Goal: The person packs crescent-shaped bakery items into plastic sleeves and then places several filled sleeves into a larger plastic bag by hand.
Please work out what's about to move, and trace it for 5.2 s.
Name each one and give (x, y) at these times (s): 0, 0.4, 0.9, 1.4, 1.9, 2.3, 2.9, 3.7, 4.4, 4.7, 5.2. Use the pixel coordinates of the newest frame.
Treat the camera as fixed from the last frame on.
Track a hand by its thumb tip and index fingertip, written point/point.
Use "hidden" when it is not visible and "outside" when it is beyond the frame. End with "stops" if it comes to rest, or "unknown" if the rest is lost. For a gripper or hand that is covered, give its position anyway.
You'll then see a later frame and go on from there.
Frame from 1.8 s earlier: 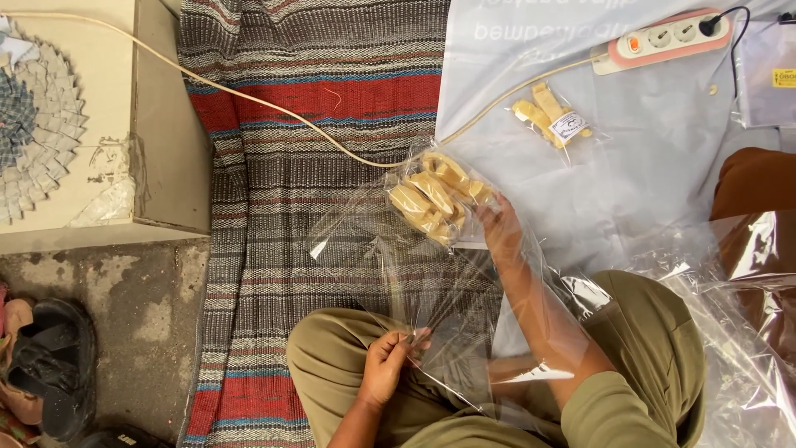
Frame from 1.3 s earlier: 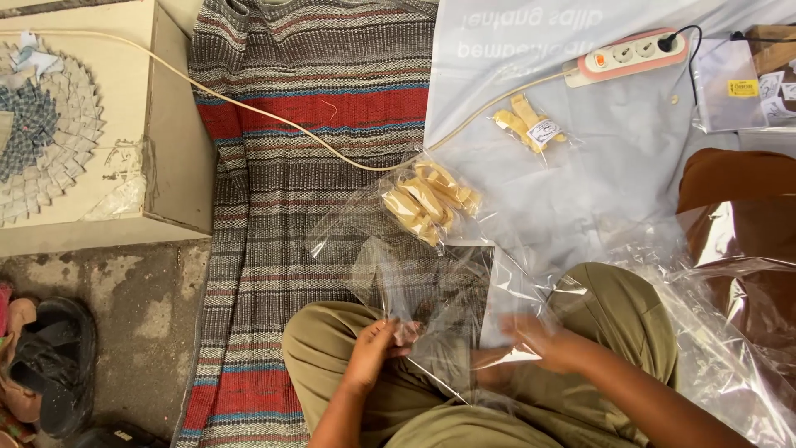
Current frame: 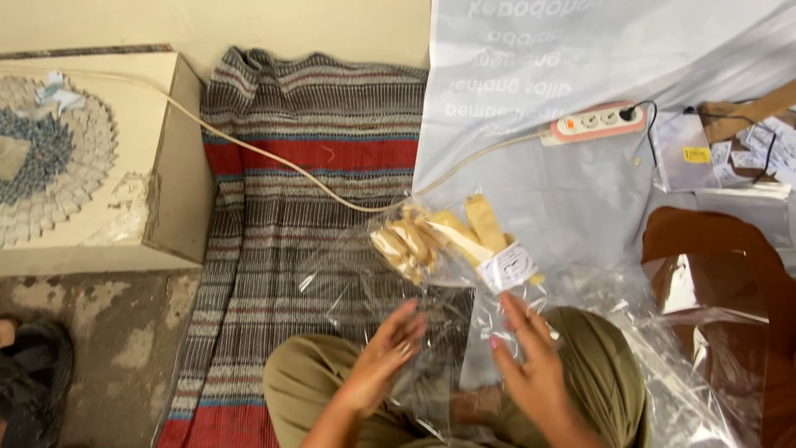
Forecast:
labelled sleeve of straight pastry strips: (485, 243) (423, 329) (464, 406) (475, 408) (450, 381) (474, 410) (468, 377) (423, 323) (409, 312) (406, 316) (391, 303)
left hand: (408, 349)/(412, 308) (444, 349)/(423, 314) outside/(465, 387) outside/(469, 374) (462, 409)/(446, 355) (485, 437)/(467, 381) (483, 407)/(472, 367) (419, 325)/(439, 330) (429, 343)/(400, 305) (435, 335)/(404, 304) (414, 323)/(391, 302)
right hand: (495, 339)/(505, 296) outside/(457, 436) (529, 367)/(497, 327) (518, 354)/(508, 355) (654, 330)/(644, 327) (473, 386)/(459, 349) (428, 305)/(434, 309) (485, 273)/(477, 251) (469, 344)/(456, 345) (482, 343)/(460, 349) (474, 347)/(461, 338)

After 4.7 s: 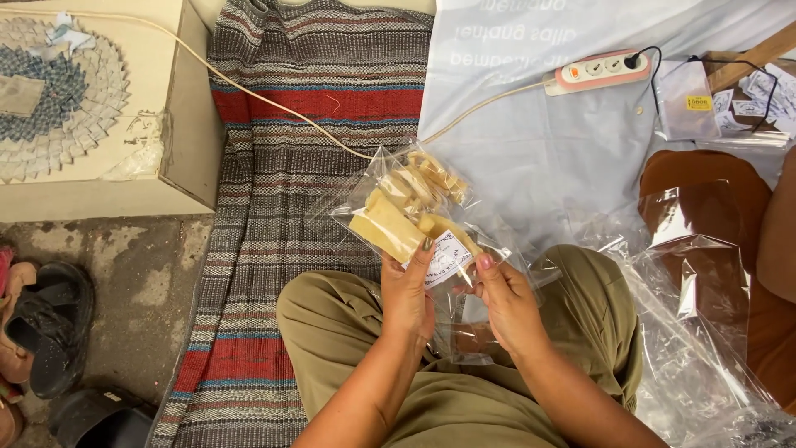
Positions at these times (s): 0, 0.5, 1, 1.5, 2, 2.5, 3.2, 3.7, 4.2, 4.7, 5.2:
large clear plastic bag: (435, 249) (435, 249) (435, 249) (435, 249) (435, 249) (435, 249) (424, 250) (426, 249) (435, 244) (439, 238) (427, 230)
labelled sleeve of straight pastry strips: (410, 234) (396, 225) (402, 226) (402, 230) (404, 236) (435, 251) (569, 228) (561, 241) (585, 332) (455, 270) (473, 262)
left hand: (439, 239)/(408, 223) (418, 233)/(396, 223) (435, 233)/(400, 218) (426, 238)/(398, 219) (440, 242)/(417, 229) (426, 254)/(420, 236) (501, 349)/(508, 329) (493, 338)/(498, 332) (493, 302)/(507, 276) (512, 314)/(524, 286) (504, 310)/(511, 306)
right hand: (482, 250)/(461, 260) (475, 258)/(462, 253) (453, 281)/(452, 280) (472, 271)/(468, 283) (449, 281)/(439, 257) (470, 287)/(473, 248) (579, 262)/(588, 241) (582, 274)/(568, 253) (626, 336)/(613, 319) (494, 300)/(492, 270) (508, 303)/(500, 262)

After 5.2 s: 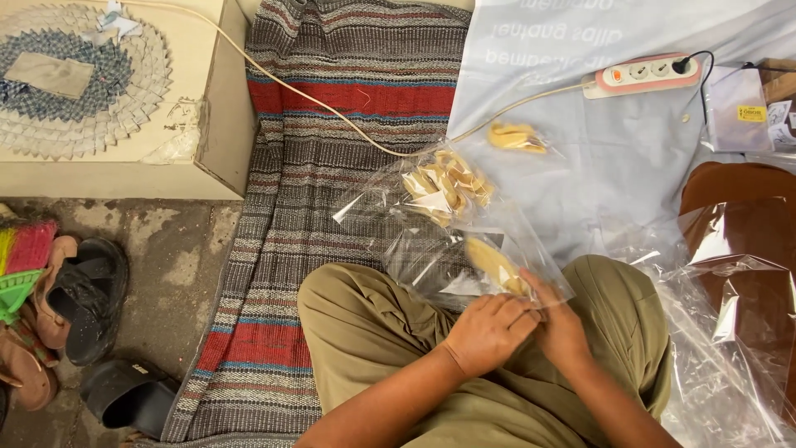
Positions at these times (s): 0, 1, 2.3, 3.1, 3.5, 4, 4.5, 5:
large clear plastic bag: (454, 230) (464, 242) (469, 250) (463, 237) (472, 234) (462, 243) stops
labelled sleeve of straight pastry strips: (495, 265) (427, 215) (402, 218) (403, 196) (415, 186) (399, 198) (395, 204) (394, 208)
left hand: (525, 317)/(533, 314) (480, 303)/(478, 274) (414, 253)/(375, 245) (507, 252)/(501, 251) (483, 229)/(466, 198) (429, 232)/(412, 237) (400, 220)/(375, 225) (407, 222)/(364, 212)
right hand: (529, 311)/(523, 268) (448, 274)/(436, 229) (419, 257)/(414, 221) (421, 242)/(416, 213) (431, 235)/(433, 203) (419, 227)/(421, 199) (411, 247)/(404, 214) (425, 262)/(407, 227)

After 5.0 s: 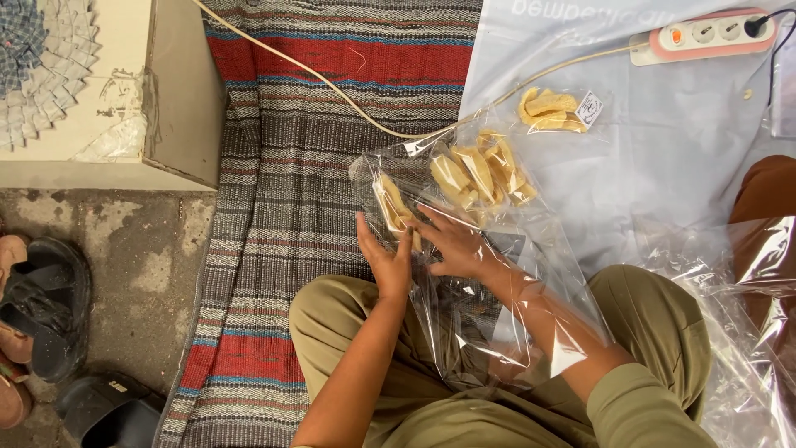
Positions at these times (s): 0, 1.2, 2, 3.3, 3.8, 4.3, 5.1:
labelled sleeve of curved pastries: (557, 111) (557, 111) (557, 111) (557, 111) (557, 111) (557, 111) (575, 100)
left hand: (412, 227)/(360, 214) (399, 220)/(355, 213) (394, 215)/(377, 207) (393, 218)/(364, 210) (394, 220)/(363, 207) (387, 218)/(356, 208) (367, 279)/(367, 264)
right hand: (431, 268)/(411, 227) (425, 258)/(414, 203) (416, 236)/(405, 195) (415, 241)/(402, 204) (409, 208)/(402, 186) (466, 286)/(452, 254) (560, 154)/(536, 149)

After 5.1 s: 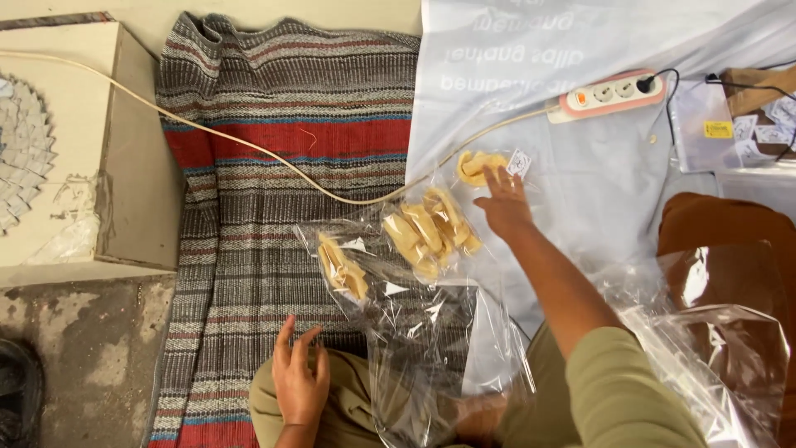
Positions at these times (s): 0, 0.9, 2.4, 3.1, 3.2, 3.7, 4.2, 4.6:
labelled sleeve of curved pastries: (489, 168) (512, 403) outside outside outside outside outside outside
left hand: (320, 348)/(319, 333) (510, 434)/(470, 353) outside/(507, 438) outside/(506, 445) outside/(502, 441) outside/(474, 420) outside/(477, 423) outside/(467, 430)
right hand: (494, 209)/(474, 205) (496, 420)/(519, 363) (514, 422)/(517, 430) (485, 393)/(479, 389) (493, 383)/(484, 378) (521, 383)/(527, 397) (538, 369)/(528, 359) (528, 392)/(517, 387)

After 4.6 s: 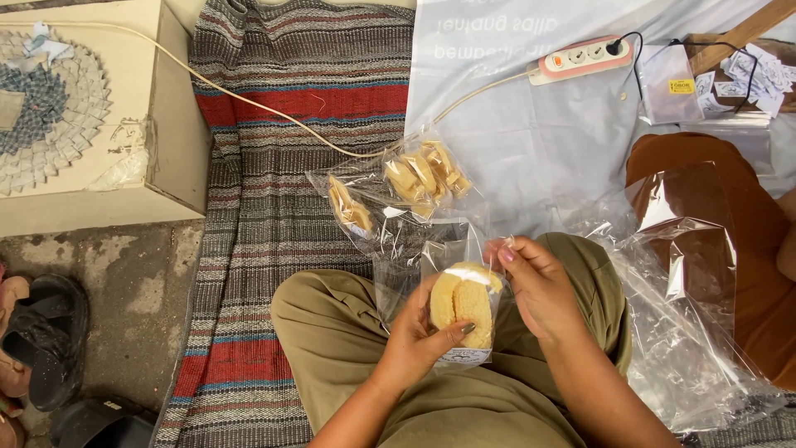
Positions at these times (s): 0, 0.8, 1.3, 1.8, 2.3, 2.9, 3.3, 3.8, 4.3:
labelled sleeve of curved pastries: (464, 306) (466, 304) (464, 304) (463, 306) (468, 304) (462, 303) (471, 295) (479, 302) (486, 303)
left hand: (467, 327)/(455, 279) (465, 324)/(455, 274) (469, 323)/(459, 276) (470, 325)/(457, 278) (449, 287)/(434, 244) (421, 245)/(416, 217) (484, 309)/(452, 258) (487, 314)/(467, 272) (493, 315)/(475, 276)
right hand: (503, 253)/(494, 253) (516, 234)/(514, 239) (500, 257)/(480, 245) (506, 242)/(497, 213) (490, 250)/(472, 247) (497, 242)/(481, 241) (503, 231)/(486, 228) (508, 222)/(489, 216) (505, 237)/(497, 233)

